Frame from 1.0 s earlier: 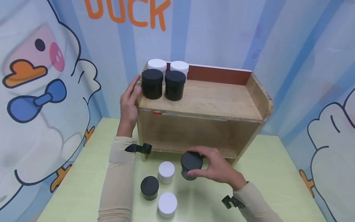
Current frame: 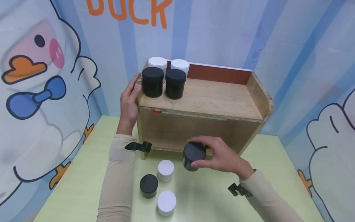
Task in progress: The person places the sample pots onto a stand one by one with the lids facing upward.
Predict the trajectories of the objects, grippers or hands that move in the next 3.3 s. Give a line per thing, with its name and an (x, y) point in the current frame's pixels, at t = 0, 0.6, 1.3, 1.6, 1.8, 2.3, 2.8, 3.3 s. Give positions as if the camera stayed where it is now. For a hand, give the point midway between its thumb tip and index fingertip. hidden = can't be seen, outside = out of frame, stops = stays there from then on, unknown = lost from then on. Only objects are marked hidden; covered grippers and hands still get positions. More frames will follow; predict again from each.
black sample pot: (194, 155) (196, 147) (198, 136) (200, 123) (203, 111) (200, 83) (203, 79) (200, 74)
right hand: (188, 150) (191, 142) (193, 129) (197, 117) (198, 105) (195, 77) (198, 73) (197, 69)

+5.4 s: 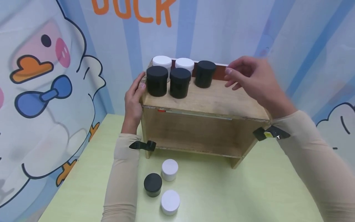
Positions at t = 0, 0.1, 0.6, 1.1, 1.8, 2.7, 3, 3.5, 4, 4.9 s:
white sample pot: (170, 170) (170, 170) (170, 170) (170, 170) (170, 170) (170, 169) (170, 169) (170, 169) (170, 166) (180, 161)
right hand: (221, 76) (219, 79) (207, 106) (187, 136) (176, 155) (169, 162) (168, 163) (167, 163) (167, 161) (177, 157)

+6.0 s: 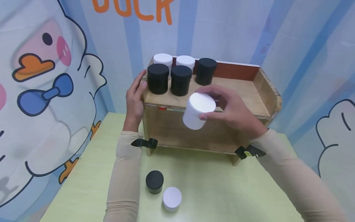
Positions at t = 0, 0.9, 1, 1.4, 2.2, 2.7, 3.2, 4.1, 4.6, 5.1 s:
white sample pot: (199, 110) (206, 82) stops
right hand: (195, 105) (201, 78) (201, 78) (200, 78) (201, 79) (218, 82) (212, 107) (173, 172) (160, 175) (157, 174)

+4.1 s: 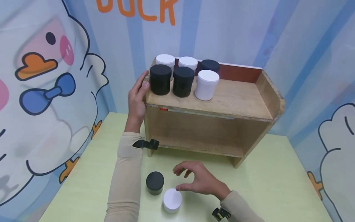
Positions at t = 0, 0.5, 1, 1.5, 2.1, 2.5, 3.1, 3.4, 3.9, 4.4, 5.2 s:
black sample pot: (155, 183) (155, 183) (155, 183) (155, 183) (155, 183) (155, 182) (157, 180) (159, 177) (164, 167) (174, 153) (190, 139)
right hand: (174, 173) (160, 176) (158, 175) (156, 176) (156, 176) (156, 175) (158, 173) (160, 170) (165, 161) (174, 149) (189, 136)

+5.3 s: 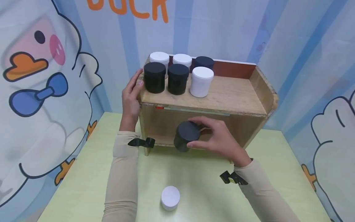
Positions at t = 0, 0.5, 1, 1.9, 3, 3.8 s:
black sample pot: (187, 136) (195, 128) (209, 115) (225, 95) (227, 77) (223, 73)
right hand: (186, 132) (195, 125) (208, 112) (222, 92) (224, 72) (222, 69)

